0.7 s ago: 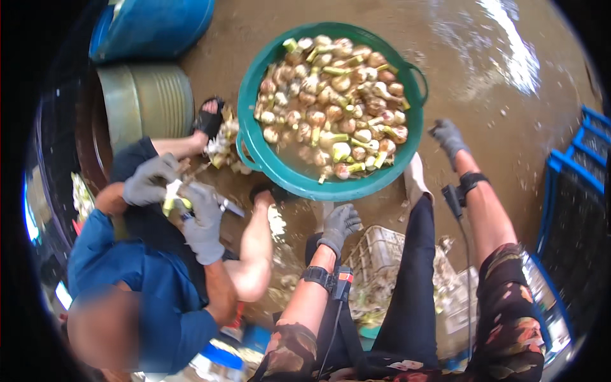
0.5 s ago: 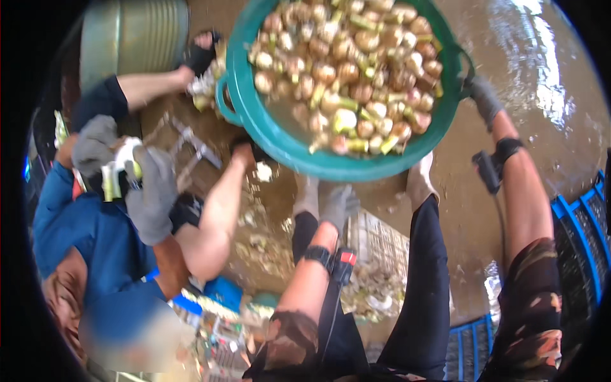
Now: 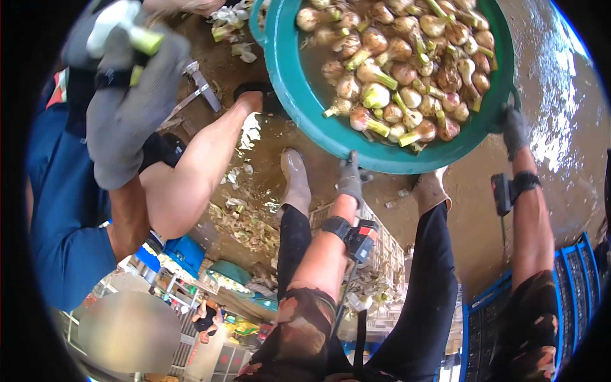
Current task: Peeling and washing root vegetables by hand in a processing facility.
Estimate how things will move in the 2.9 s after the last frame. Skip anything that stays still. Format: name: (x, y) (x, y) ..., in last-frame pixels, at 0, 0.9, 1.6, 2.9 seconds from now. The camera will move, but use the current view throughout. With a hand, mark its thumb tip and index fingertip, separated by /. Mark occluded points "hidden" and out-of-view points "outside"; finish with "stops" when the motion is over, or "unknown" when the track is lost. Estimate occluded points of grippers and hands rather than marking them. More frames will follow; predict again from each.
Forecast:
green plastic basin of garlic bulbs: (390, 62) (374, 82) (376, 92) (383, 85)
left hand: (355, 150)/(354, 151) (279, 132)/(282, 128) (279, 133)/(281, 132) (263, 105)/(265, 107)
right hand: (503, 105)/(500, 110) (426, 184)/(435, 177) (424, 193)/(440, 187) (400, 188)/(404, 182)

